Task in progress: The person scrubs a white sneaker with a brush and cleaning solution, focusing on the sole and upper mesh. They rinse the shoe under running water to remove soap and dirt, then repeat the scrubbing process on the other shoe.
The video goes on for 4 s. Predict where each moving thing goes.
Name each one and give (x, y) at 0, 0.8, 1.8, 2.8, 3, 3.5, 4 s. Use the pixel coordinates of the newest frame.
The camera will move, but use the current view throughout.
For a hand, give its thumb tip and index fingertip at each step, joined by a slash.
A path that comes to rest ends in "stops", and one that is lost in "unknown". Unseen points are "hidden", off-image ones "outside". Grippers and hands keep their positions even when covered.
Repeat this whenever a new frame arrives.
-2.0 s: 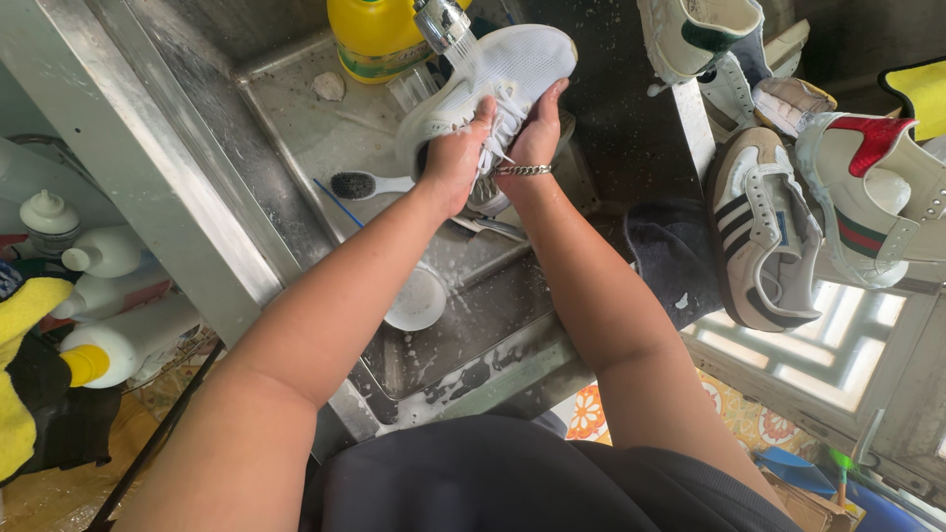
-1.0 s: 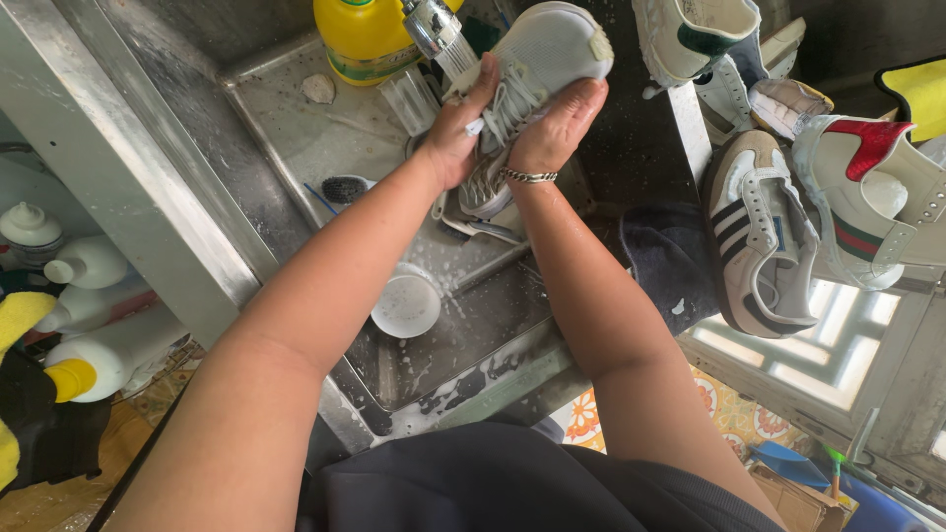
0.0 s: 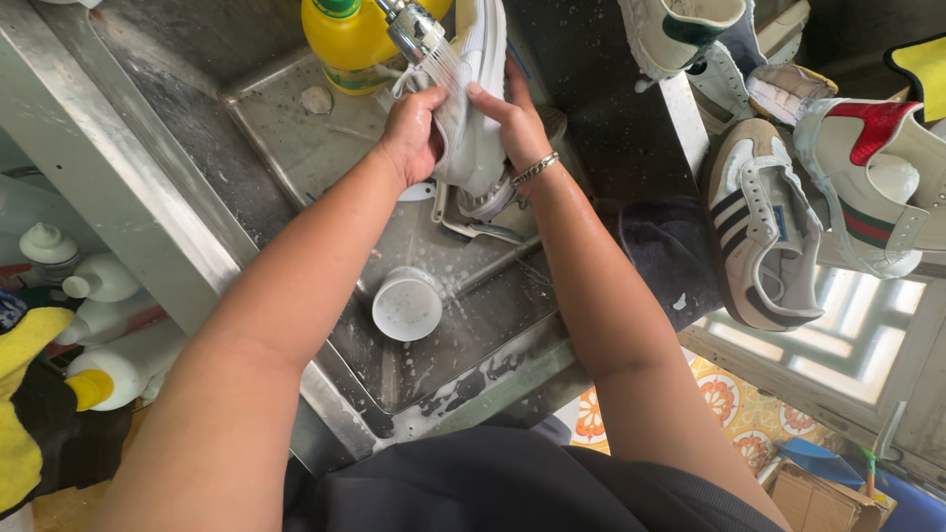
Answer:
white mesh sneaker: (470, 96) (490, 80) (489, 78) (494, 84) (503, 75) (500, 61) (484, 144)
left hand: (444, 81)/(466, 80) (494, 66)/(481, 109) (497, 71)/(499, 74) (495, 73)/(470, 114) (484, 72)/(487, 98) (467, 93)/(488, 87) (473, 91)/(492, 105)
right hand: (479, 85)/(499, 51) (507, 64)/(523, 58) (510, 62)/(493, 71) (497, 79)/(489, 70) (495, 77)/(546, 12) (501, 95)/(542, 18) (500, 140)/(474, 140)

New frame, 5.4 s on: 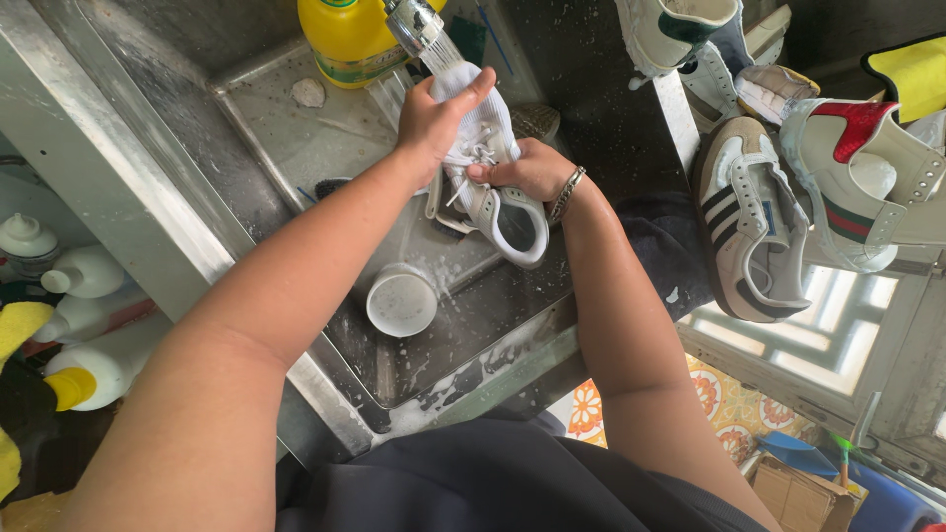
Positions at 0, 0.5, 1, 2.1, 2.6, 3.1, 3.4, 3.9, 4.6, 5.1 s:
white mesh sneaker: (485, 155) (480, 146) (473, 128) (473, 119) (475, 116) (476, 115) (475, 115) (495, 101) (521, 73) (576, 69)
left hand: (480, 74)/(479, 90) (468, 50)/(470, 71) (471, 64)/(470, 66) (471, 76)/(471, 77) (470, 76)/(476, 79) (474, 76)/(483, 80) (475, 77)/(471, 77) (467, 98)/(484, 82) (463, 128)/(479, 106) (501, 128)/(514, 129)
right hand: (472, 175)/(476, 174) (463, 161)/(468, 157) (460, 145)/(464, 146) (459, 131)/(461, 132) (461, 127)/(461, 131) (462, 126)/(462, 129) (462, 124)/(461, 127) (484, 103)/(486, 95) (509, 69)/(519, 64) (559, 56)/(570, 48)

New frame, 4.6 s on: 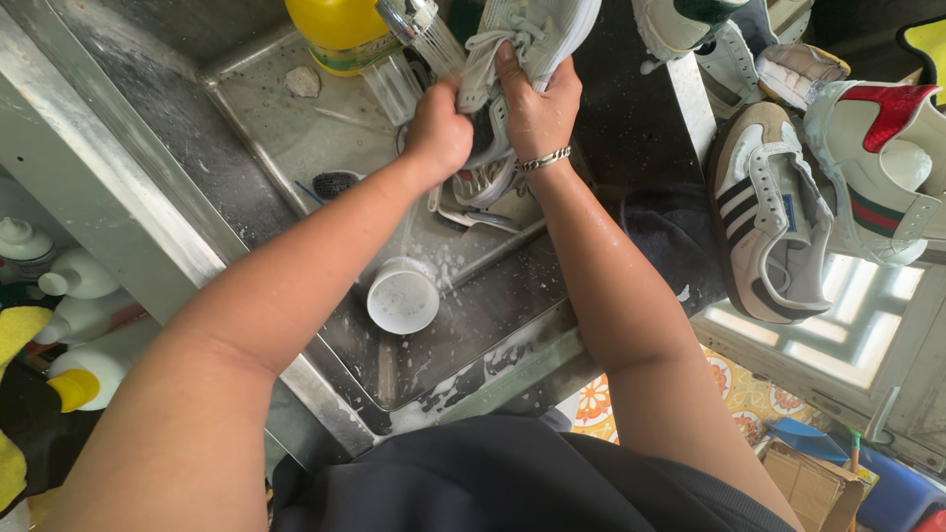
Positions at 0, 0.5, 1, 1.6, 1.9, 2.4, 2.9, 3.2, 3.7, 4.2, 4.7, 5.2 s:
white mesh sneaker: (520, 52) (580, 47) (618, 51) (458, 191) (437, 324) (738, 441) (589, 389) (573, 283) hidden hidden hidden hidden
white mesh sneaker: (485, 180) (485, 180) (485, 180) (485, 180) (485, 180) (485, 180) (485, 180) (485, 180) (494, 146) (457, 205) (205, 261) (197, 224)
left hand: (461, 112)/(477, 88) (500, 113)/(514, 113) (517, 102)/(502, 97) (415, 88)/(460, 82) (361, 241)/(369, 187) (414, 427)/(425, 403) (473, 468)/(470, 429) (497, 491)/(496, 429) (477, 195)/(426, 146) (441, 230)/(390, 223) (267, 359)/(159, 334) (247, 338)/(142, 303)
right hand: (507, 48)/(518, 42) (561, 33)/(572, 24) (581, 41)/(581, 35) (436, 217)/(479, 160) (506, 490)/(509, 312) (736, 503)/(719, 451) (600, 387)/(597, 378) (565, 293)/(598, 269) (586, 320)/(590, 307) (656, 351)/(663, 347) (421, 69)/(411, 60) outside

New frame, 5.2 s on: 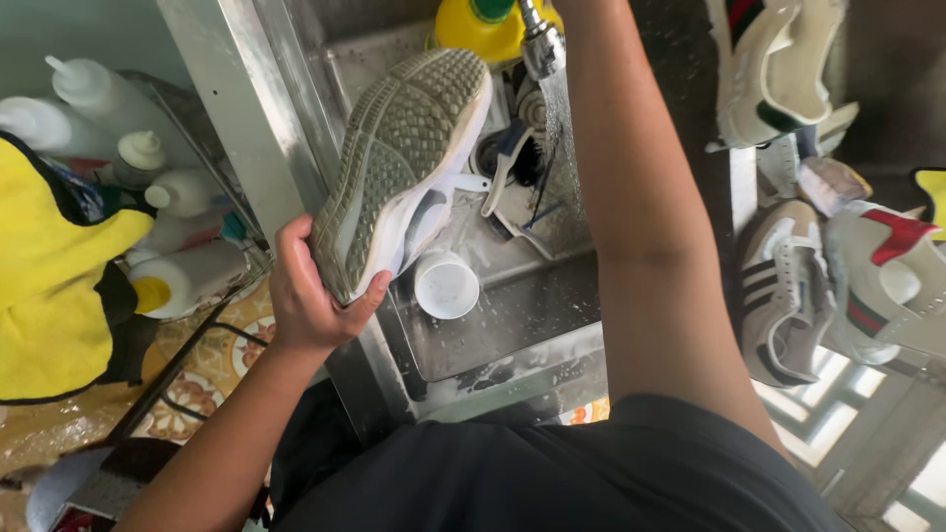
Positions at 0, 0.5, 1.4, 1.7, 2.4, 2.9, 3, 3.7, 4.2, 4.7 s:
white mesh sneaker: (402, 170) (411, 153) (410, 234) (445, 285) (452, 425) (492, 438) (477, 443) (490, 448) (496, 442) (505, 450)
white scrub brush with blue bristles: (507, 160) (507, 160) (453, 304) (480, 321) (582, 383) (451, 449) (499, 409) (569, 364) (519, 366) (519, 381)
left hand: (388, 275)/(318, 219) (392, 258)/(325, 206) (395, 292)/(332, 246) (406, 319)/(357, 277) (432, 426)/(389, 392) (454, 463)/(441, 412) (454, 463)/(440, 416) (448, 463)/(442, 425) (444, 458)/(448, 431) (441, 456)/(455, 444)
right hand: outside (564, 89)/(573, 89) (483, 304)/(480, 302) (435, 288)/(432, 280) (577, 407)/(593, 358) (492, 445)/(480, 417) (508, 415)/(499, 389) (551, 384)/(549, 365) (538, 380)/(537, 362) (543, 395)/(543, 383)

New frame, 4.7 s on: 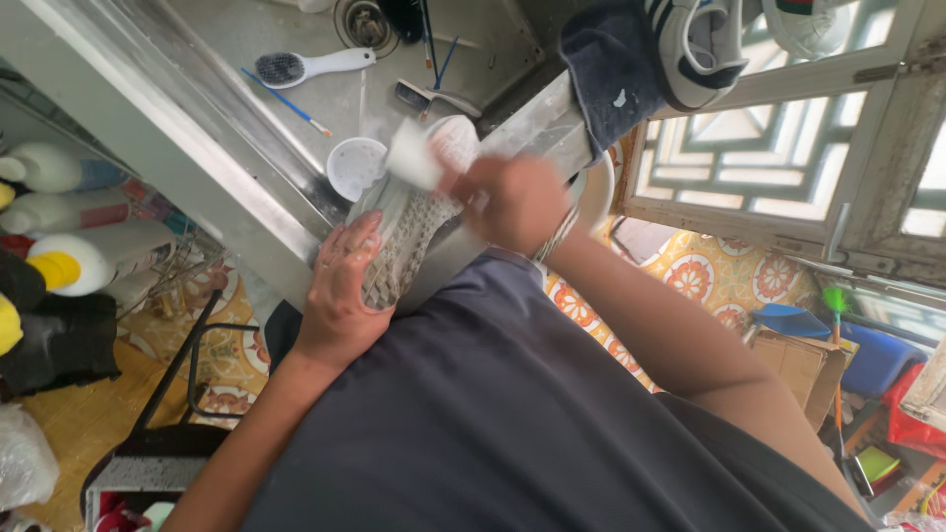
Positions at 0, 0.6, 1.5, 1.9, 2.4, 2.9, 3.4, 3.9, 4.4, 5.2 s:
white mesh sneaker: (414, 211) (413, 208) (407, 188) (394, 185) (386, 175) (379, 176) (373, 181) (334, 184) (251, 111) (321, 162)
white scrub brush with blue bristles: (417, 157) (417, 144) (431, 174) (455, 139) (404, 185) (361, 226) (363, 219) (436, 96) (412, 125) (371, 175)
left hand: (393, 281)/(377, 241) (394, 278)/(373, 241) (400, 260)/(354, 209) (403, 251)/(349, 203) (389, 237)/(341, 194) (376, 248)/(344, 193) (377, 257)/(348, 207) (344, 260)/(300, 213) (317, 227)/(281, 160) (383, 254)/(317, 191)
right hand: (461, 174)/(454, 160) (463, 172)/(455, 162) (471, 194)/(462, 188) (470, 184)/(460, 150) (449, 202)/(438, 177) (414, 234)/(388, 195) (415, 236)/(385, 212) (448, 135)/(441, 101) (390, 174)/(388, 165) (410, 191)/(383, 150)

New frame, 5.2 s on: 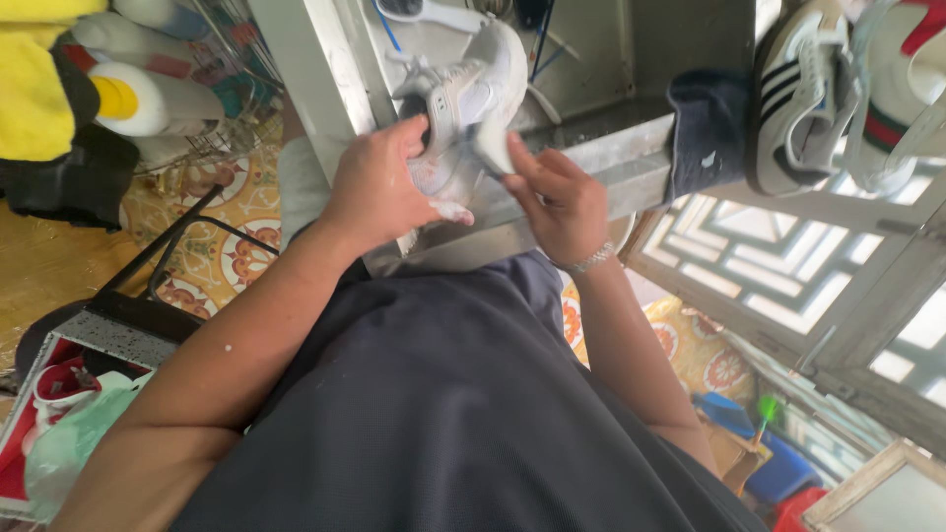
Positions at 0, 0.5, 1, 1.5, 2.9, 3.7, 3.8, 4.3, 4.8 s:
white mesh sneaker: (461, 115) (462, 126) (473, 134) (471, 139) (448, 106) (451, 113) stops
white scrub brush with blue bristles: (492, 148) (482, 167) (495, 151) (497, 150) (465, 181) (458, 196) (496, 168) (487, 179) (497, 183)
left hand: (472, 221)/(441, 138) (468, 220)/(458, 128) (469, 220)/(463, 141) (473, 226)/(461, 149) (483, 218)/(472, 152) (483, 218)/(467, 141) (482, 221)/(467, 144) (483, 218)/(474, 162) (484, 213)/(464, 139)
right hand: (516, 177)/(518, 131) (507, 194)/(496, 153) (499, 193)/(494, 154) (500, 194)/(495, 156) (495, 204)/(492, 163) (492, 213)/(490, 174) (502, 205)/(498, 170) (502, 210)/(495, 175) (510, 213)/(509, 175)

